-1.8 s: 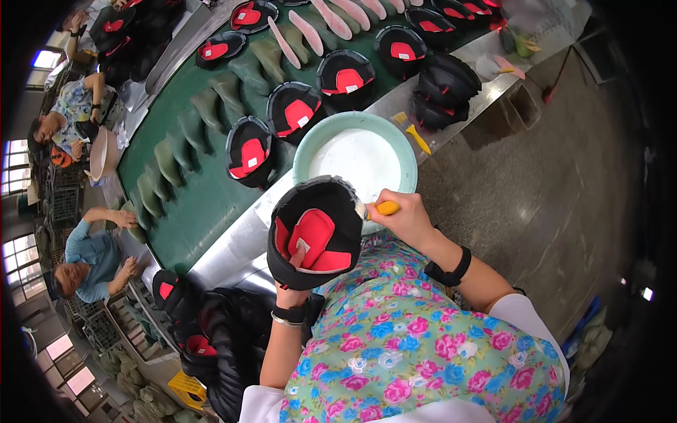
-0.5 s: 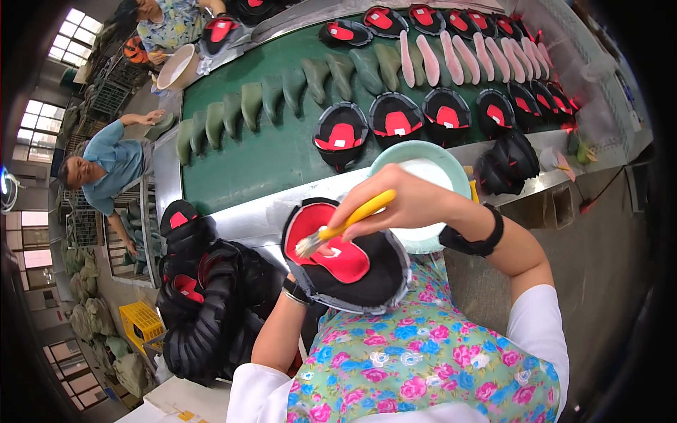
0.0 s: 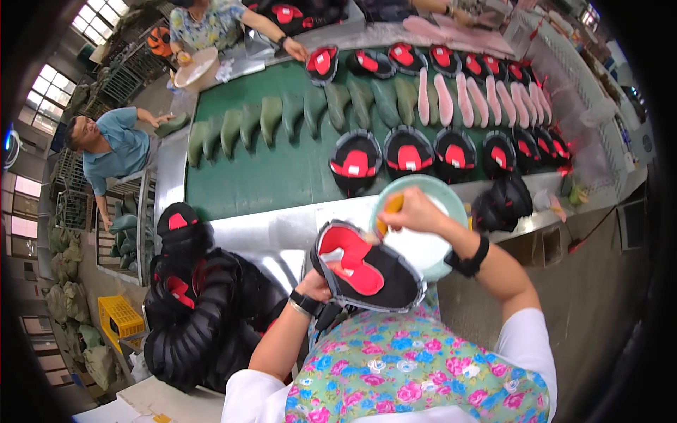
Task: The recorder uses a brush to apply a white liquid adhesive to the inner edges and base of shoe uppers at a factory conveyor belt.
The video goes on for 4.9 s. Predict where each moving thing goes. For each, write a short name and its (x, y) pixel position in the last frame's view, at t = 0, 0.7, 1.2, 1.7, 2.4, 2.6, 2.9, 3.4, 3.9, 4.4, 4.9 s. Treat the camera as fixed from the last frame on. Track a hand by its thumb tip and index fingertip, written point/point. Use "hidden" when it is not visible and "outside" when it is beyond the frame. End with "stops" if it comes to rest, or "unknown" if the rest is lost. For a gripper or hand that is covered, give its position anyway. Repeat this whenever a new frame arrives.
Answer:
yellow-handled glue brush: (389, 211) (425, 225) (411, 228) (417, 219) (427, 232) (409, 224) (399, 222) (393, 227) (387, 232) (385, 230) (365, 230)
black shoe upper with red lining: (366, 268) (298, 168) (305, 171) stops
left hand: (340, 271)/(356, 263) (294, 189)/(298, 186) (305, 198)/(306, 193) (220, 258)/(223, 226) unknown
right hand: (384, 216)/(388, 218) (428, 215)/(427, 222) (412, 213)/(411, 220) (406, 208)/(397, 215) (423, 218)/(414, 227) (406, 208)/(396, 218) (398, 205)/(390, 219) (405, 201)/(401, 221) (396, 202)/(395, 222) (387, 204)/(386, 224) (367, 205)/(367, 225)

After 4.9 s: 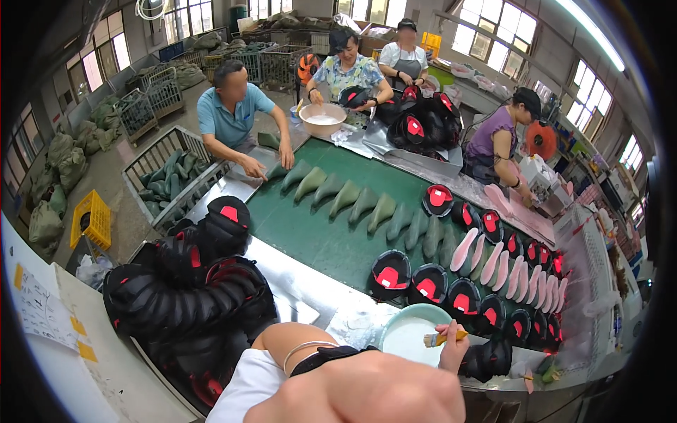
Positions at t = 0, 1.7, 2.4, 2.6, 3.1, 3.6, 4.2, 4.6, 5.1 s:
yellow-handled glue brush: (444, 337) (424, 335) (433, 343) (422, 322) (356, 286) (281, 276) (232, 272) (244, 291) (242, 303)
nested stack of black shoe uppers: (153, 304) (153, 304) (153, 304) (153, 304) (151, 305) (164, 317) (169, 318) (173, 319) (157, 317)
right hand: (457, 322)/(446, 335) (428, 320)/(419, 326) (442, 330)/(433, 336) (430, 306)/(421, 314) (352, 269)/(347, 273) (270, 276)/(272, 280) (222, 285)/(242, 285) (220, 286)/(233, 284) (217, 295)/(226, 286)

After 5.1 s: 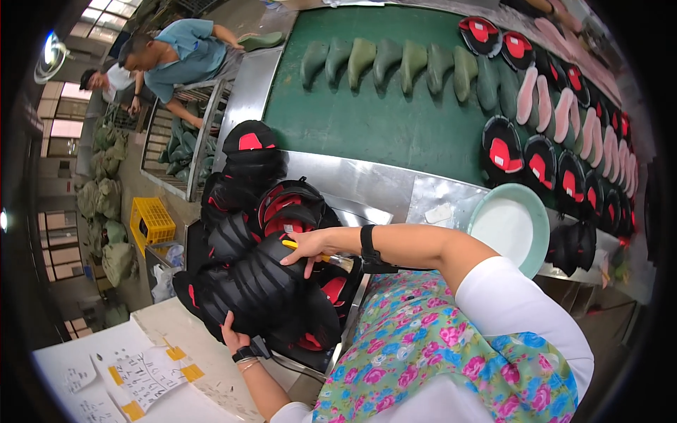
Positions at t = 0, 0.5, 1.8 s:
yellow-handled glue brush: (315, 253) (330, 181) (384, 223)
nested stack of black shoe uppers: (241, 288) (209, 189) (332, 164)
left hand: (229, 312)/(230, 305) (144, 234)/(155, 218) (332, 143)/(326, 131)
right hand: (283, 264)/(291, 236) (294, 189)/(295, 148) (362, 210)/(372, 229)

